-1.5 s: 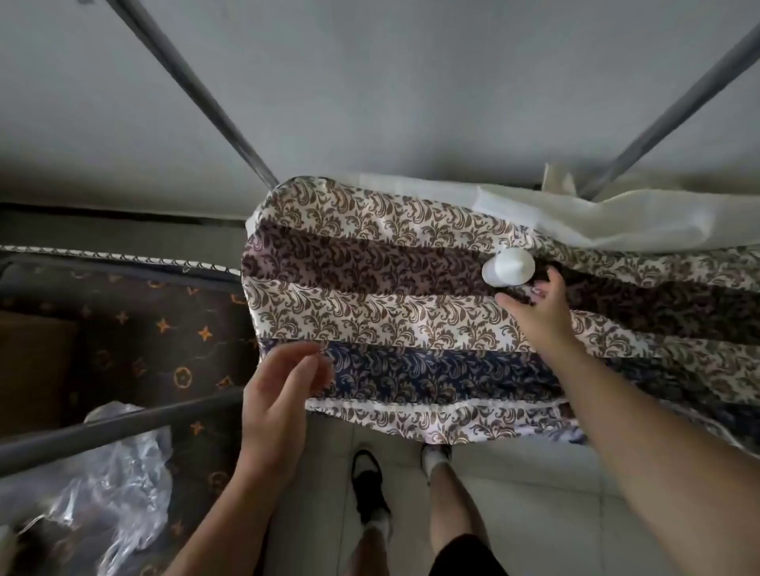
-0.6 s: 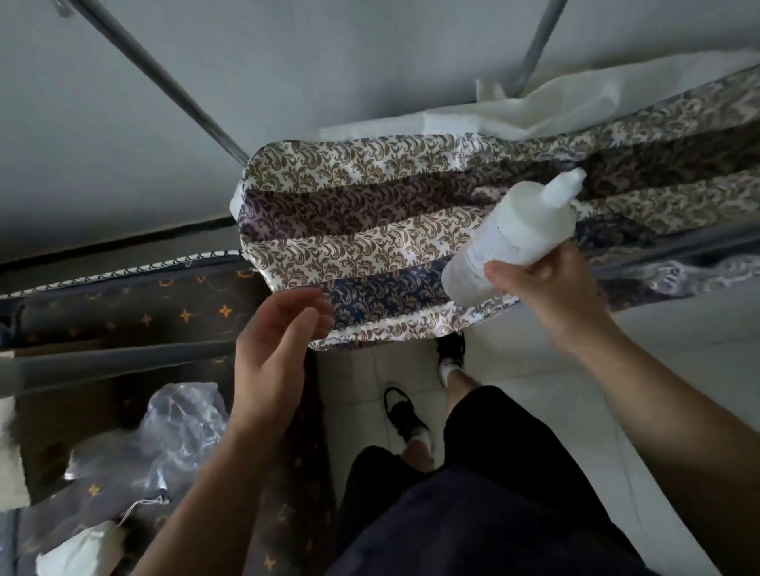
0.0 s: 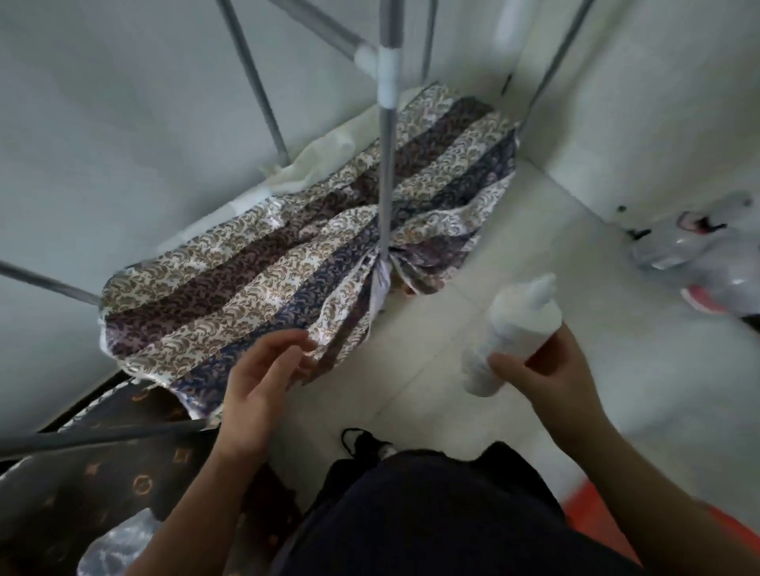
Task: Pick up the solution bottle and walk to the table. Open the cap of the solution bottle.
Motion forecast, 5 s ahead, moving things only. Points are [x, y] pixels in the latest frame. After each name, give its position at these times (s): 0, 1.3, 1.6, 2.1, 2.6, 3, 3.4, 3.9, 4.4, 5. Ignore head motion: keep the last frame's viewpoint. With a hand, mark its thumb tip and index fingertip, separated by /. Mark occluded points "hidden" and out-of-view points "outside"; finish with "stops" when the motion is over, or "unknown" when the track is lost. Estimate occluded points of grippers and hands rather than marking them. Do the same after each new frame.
white solution bottle: [511, 337] outside outside hidden hidden hidden hidden hidden hidden outside
small white bottle cap: [546, 284] outside hidden hidden hidden hidden hidden hidden hidden hidden
left hand: [296, 346]/[307, 335] outside outside outside outside unknown
right hand: [493, 358]/[510, 309] outside outside unknown

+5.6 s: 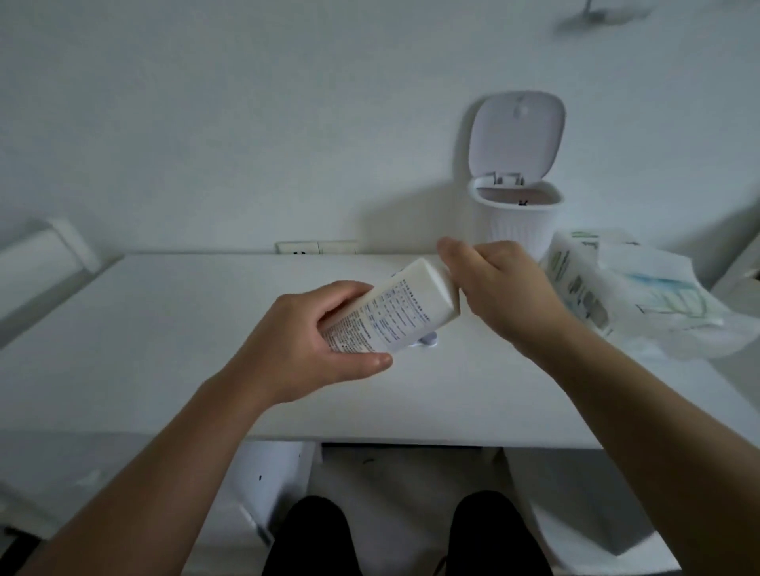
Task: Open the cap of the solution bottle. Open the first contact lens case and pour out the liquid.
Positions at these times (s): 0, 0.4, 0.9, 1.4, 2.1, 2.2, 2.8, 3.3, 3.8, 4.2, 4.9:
white solution bottle: [386, 315] [362, 304] [379, 263] [378, 282] [319, 245] [317, 246] [318, 254] [316, 248] stops
small white bottle cap: hidden [454, 249] [441, 235] [432, 258] [434, 269] [426, 269] stops
left hand: [388, 360]/[382, 296] [356, 347]/[363, 284] [376, 296]/[371, 245] [374, 313]/[369, 262] [334, 264]/[313, 241] [331, 263]/[310, 241] [335, 274]/[311, 251] [338, 261]/[328, 242] [416, 346]/[410, 334] [415, 349]/[410, 336] [414, 352]/[409, 334]
right hand: [445, 243]/[481, 288] [431, 258]/[442, 268] [431, 245]/[427, 230] [425, 248]/[424, 252] [428, 272]/[432, 268] [422, 268]/[425, 266] [422, 268]/[424, 258] [431, 317]/[430, 307] [421, 342]/[426, 335] [415, 341]/[429, 339] [431, 346]/[423, 332]

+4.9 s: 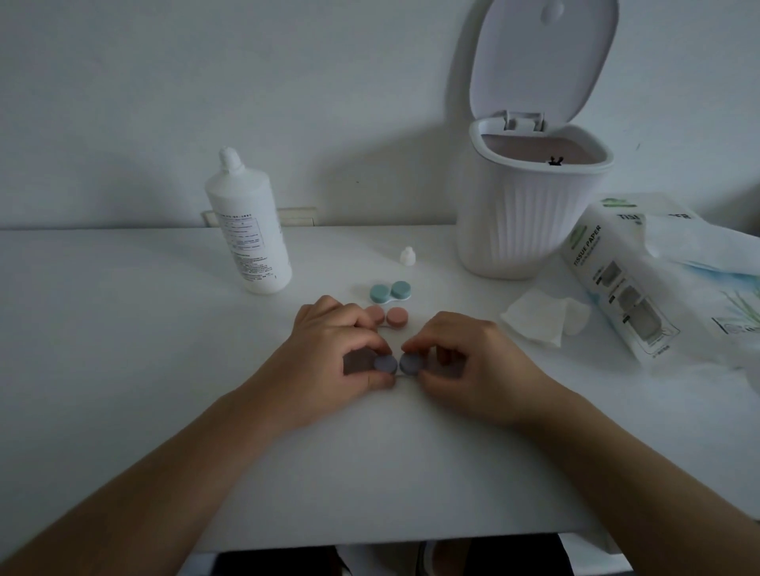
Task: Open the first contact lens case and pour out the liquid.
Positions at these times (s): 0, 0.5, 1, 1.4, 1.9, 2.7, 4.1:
purple lens case lid: [411, 363] [414, 361] [415, 365] [448, 332] [455, 324] stops
left hand: [396, 381]/[388, 353] [396, 381]/[388, 355] [397, 380]/[388, 357] [396, 383]/[391, 359] [396, 382]/[388, 359] [401, 378]/[395, 361] [412, 396]/[395, 354]
right hand: [419, 370]/[408, 351] [405, 369]/[407, 344] [409, 368]/[409, 359] [447, 336]/[450, 331] [418, 382]/[414, 353] [413, 376]/[419, 363] [415, 375]/[410, 357]

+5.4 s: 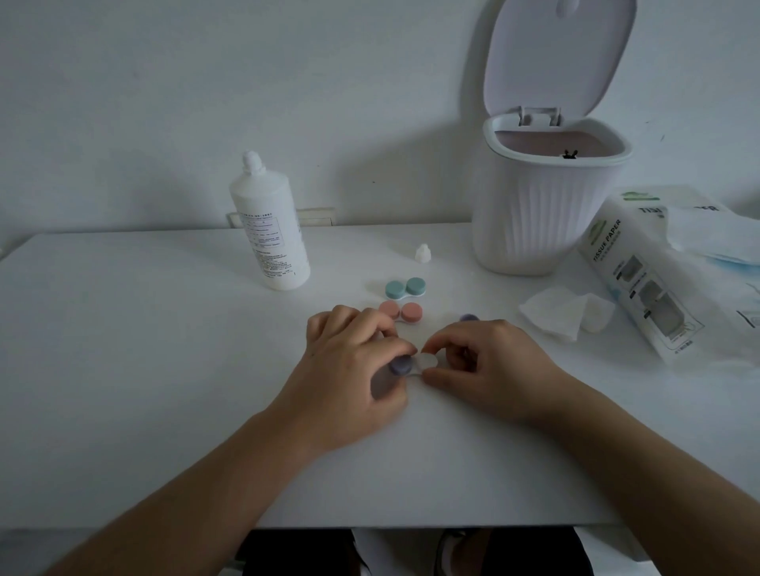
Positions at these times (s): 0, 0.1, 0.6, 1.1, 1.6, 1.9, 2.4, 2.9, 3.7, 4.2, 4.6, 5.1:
white contact lens case base: [414, 366] [414, 365] [414, 366] [415, 365] [413, 366] [417, 368] [420, 365] [419, 369] [409, 319] [441, 225] [515, 100] [528, 116]
purple lens case lid: [401, 365] [400, 364] [401, 364] [392, 341] stops
crumpled white tissue: [566, 311] [566, 311] [566, 311] [566, 311] [566, 311] [566, 311] [566, 311] [566, 311] [554, 309] [546, 308] stops
left hand: [398, 380]/[408, 362] [397, 374]/[403, 365] [393, 373]/[417, 344] [406, 349]/[400, 332] [405, 337]/[404, 302] [402, 342]/[406, 327] [416, 379]/[405, 349] [421, 381]/[409, 365] [399, 331]/[402, 314] [433, 233]/[435, 218] [507, 103]/[497, 107] [516, 121]/[525, 102]
right hand: [424, 371]/[427, 355] [424, 371]/[427, 355] [425, 372]/[425, 352] [424, 371]/[424, 352] [429, 372]/[426, 356] [432, 373]/[427, 355] [432, 370]/[428, 351] [432, 373]/[427, 353] [535, 289]/[533, 275] [561, 309]/[551, 309] [561, 309]/[550, 317] [561, 304]/[546, 311]

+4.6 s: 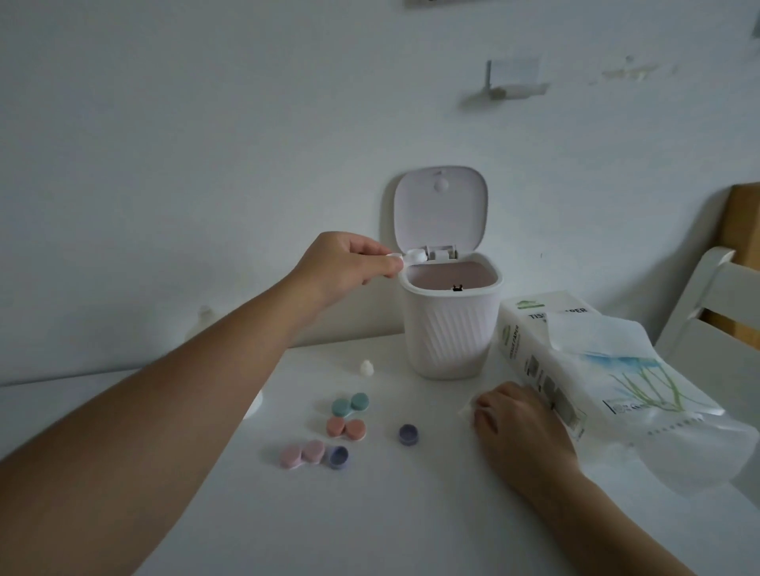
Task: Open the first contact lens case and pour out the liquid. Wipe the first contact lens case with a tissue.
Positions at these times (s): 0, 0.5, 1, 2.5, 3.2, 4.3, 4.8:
white contact lens case base: [406, 258] [427, 258] [435, 256] [404, 285] [345, 395] [351, 416] [344, 420]
crumpled white tissue: [471, 411] [470, 410] [470, 409] [477, 404] [382, 375] [364, 420] [359, 436]
left hand: [400, 261]/[396, 262] [418, 263]/[423, 249] [414, 243]/[418, 253] [398, 293]/[393, 286] [337, 408]/[334, 387] [357, 428]/[344, 413] [343, 424]/[351, 401]
right hand: [485, 409]/[479, 417] [484, 405]/[475, 411] [487, 405]/[476, 409] [480, 403]/[478, 410] [390, 378]/[379, 388] [361, 401]/[358, 422] [350, 418]/[355, 439]

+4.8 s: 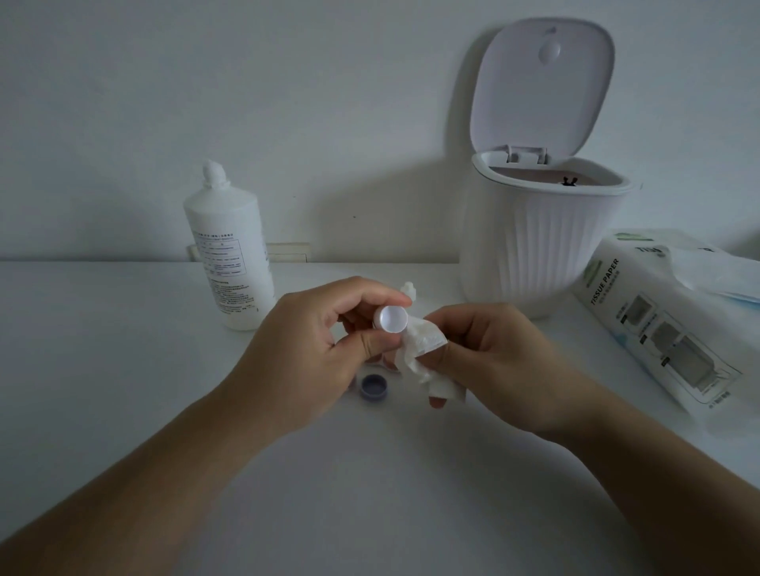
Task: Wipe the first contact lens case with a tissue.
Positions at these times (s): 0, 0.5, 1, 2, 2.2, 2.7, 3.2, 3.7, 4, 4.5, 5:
white contact lens case base: [405, 327] [399, 331] [390, 311] [396, 328] [402, 325] [414, 336] [402, 331] [404, 324] [396, 315] [398, 317] [394, 311]
crumpled white tissue: [425, 353] [424, 349] [450, 293] [422, 344] [423, 344] [434, 327] [424, 348] [426, 310] [464, 282] hidden hidden
left hand: [404, 333]/[418, 303] [396, 348]/[399, 317] [384, 314]/[397, 285] [399, 341]/[412, 310] [388, 337]/[406, 305] [429, 360]/[399, 337] [403, 341]/[404, 309] [412, 339]/[391, 325] [394, 326]/[387, 311] [398, 325]/[385, 317] [396, 319]/[384, 305]
right hand: [409, 330]/[408, 361] [405, 332]/[412, 364] [446, 280]/[437, 283] [412, 327]/[405, 356] [415, 326]/[402, 352] [428, 317]/[412, 342] [407, 330]/[415, 367] [422, 305]/[413, 311] [464, 286]/[454, 271] [532, 325]/[512, 335] [406, 323]/[395, 298]

